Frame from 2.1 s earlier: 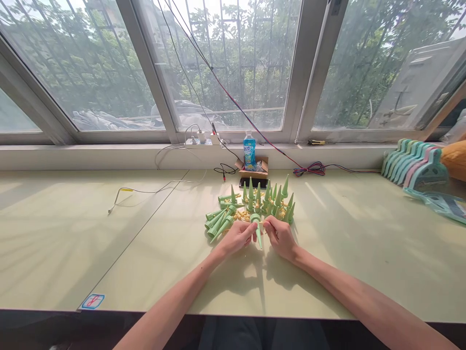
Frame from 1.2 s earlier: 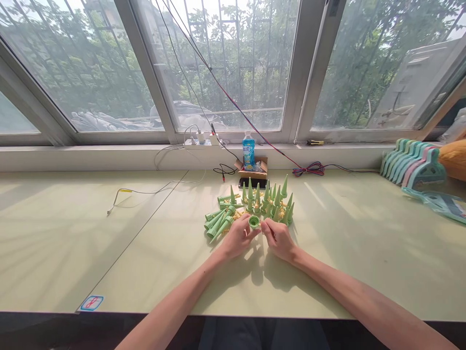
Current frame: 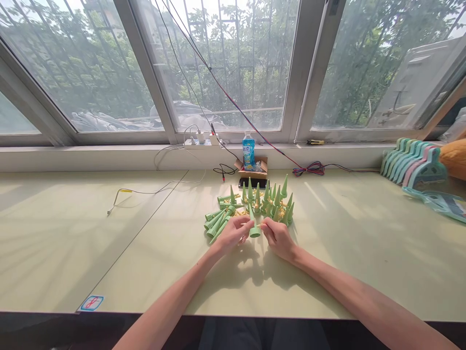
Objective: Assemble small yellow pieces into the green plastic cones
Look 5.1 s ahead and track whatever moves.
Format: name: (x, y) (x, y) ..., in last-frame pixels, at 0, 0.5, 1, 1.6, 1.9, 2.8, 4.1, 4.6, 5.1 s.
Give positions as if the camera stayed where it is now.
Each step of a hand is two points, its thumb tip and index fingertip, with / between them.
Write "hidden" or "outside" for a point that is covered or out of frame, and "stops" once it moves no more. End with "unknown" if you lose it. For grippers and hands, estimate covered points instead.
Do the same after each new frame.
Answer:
left hand: (256, 221)/(253, 230) (257, 225)/(259, 224) (247, 213)/(249, 213) (255, 220)/(255, 220) (257, 226)/(255, 218) (248, 212)/(247, 239) (258, 228)/(260, 223) (248, 214)/(250, 228) (256, 222)/(252, 236)

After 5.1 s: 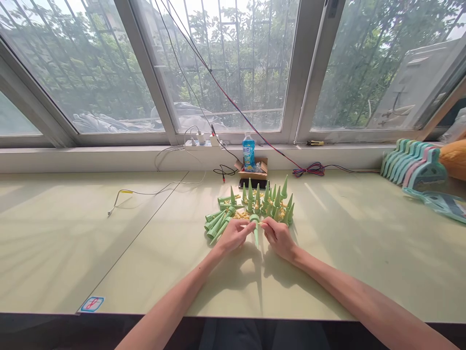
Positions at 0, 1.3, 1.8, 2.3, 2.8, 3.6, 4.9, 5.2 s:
left hand: (256, 223)/(252, 237) (257, 229)/(262, 223) (249, 214)/(246, 230) (257, 223)/(245, 236) (260, 231)/(258, 233) (248, 218)/(250, 222) (261, 232)/(260, 231) (255, 224)/(257, 227)

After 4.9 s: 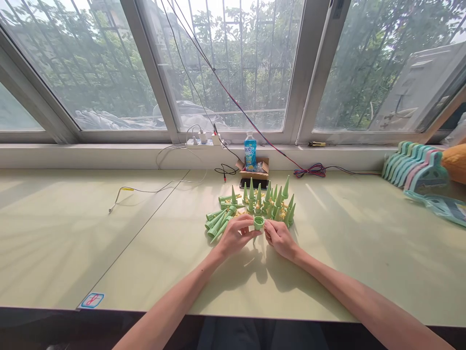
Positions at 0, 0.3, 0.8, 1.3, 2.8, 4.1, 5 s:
left hand: (262, 232)/(260, 231) (255, 224)/(257, 227) (254, 218)/(249, 242) (257, 224)/(247, 239) (259, 231)/(260, 236) (259, 229)/(264, 224) (260, 228)/(256, 240)

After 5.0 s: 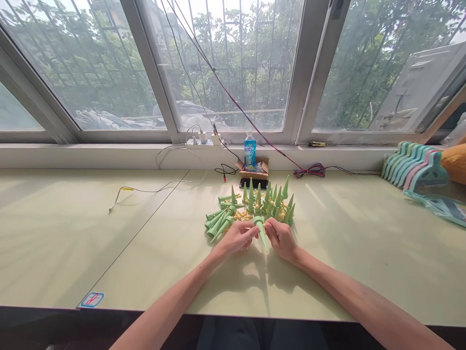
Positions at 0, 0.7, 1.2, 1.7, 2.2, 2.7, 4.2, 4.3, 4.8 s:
left hand: (260, 228)/(256, 240) (262, 235)/(260, 232) (254, 231)/(264, 222) (253, 217)/(250, 229) (259, 226)/(252, 236) (259, 229)/(251, 235) (260, 230)/(257, 242) stops
right hand: (267, 225)/(271, 235) (267, 224)/(272, 237) (265, 224)/(269, 237) (265, 225)/(270, 236) (263, 226)/(270, 237) (261, 226)/(269, 237) (260, 234)/(269, 245) stops

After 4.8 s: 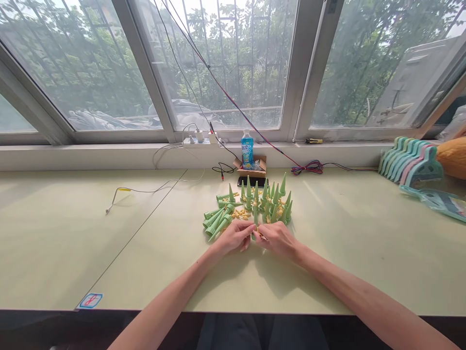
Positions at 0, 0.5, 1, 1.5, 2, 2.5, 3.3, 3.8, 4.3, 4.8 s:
left hand: (259, 228)/(254, 240) (257, 222)/(255, 236) (259, 223)/(255, 236) (257, 224)/(251, 237) (256, 221)/(253, 237) (258, 223)/(256, 228) (251, 224)/(253, 222) (238, 220)/(246, 215) (236, 221)/(245, 218) (238, 211)/(242, 210)
right hand: (257, 231)/(264, 241) (253, 232)/(265, 240) (253, 233)/(266, 242) (252, 233)/(264, 242) (252, 233)/(263, 239) (255, 226)/(264, 236) (257, 222)/(265, 235) (260, 220)/(261, 228) (259, 221)/(262, 231) (262, 219)/(261, 224)

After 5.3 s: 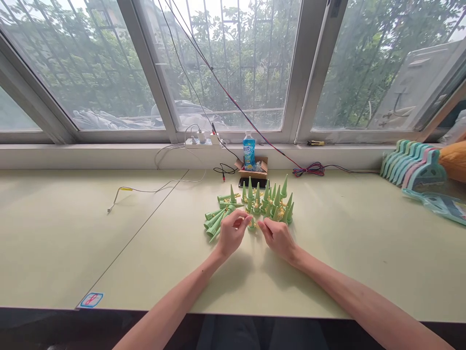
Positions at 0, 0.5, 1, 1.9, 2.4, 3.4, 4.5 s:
right hand: (261, 223)/(267, 235) (255, 230)/(253, 229) (259, 224)/(255, 222) (260, 222)/(257, 221) (260, 222)/(256, 222) (258, 225)/(254, 224) (260, 222)/(264, 234)

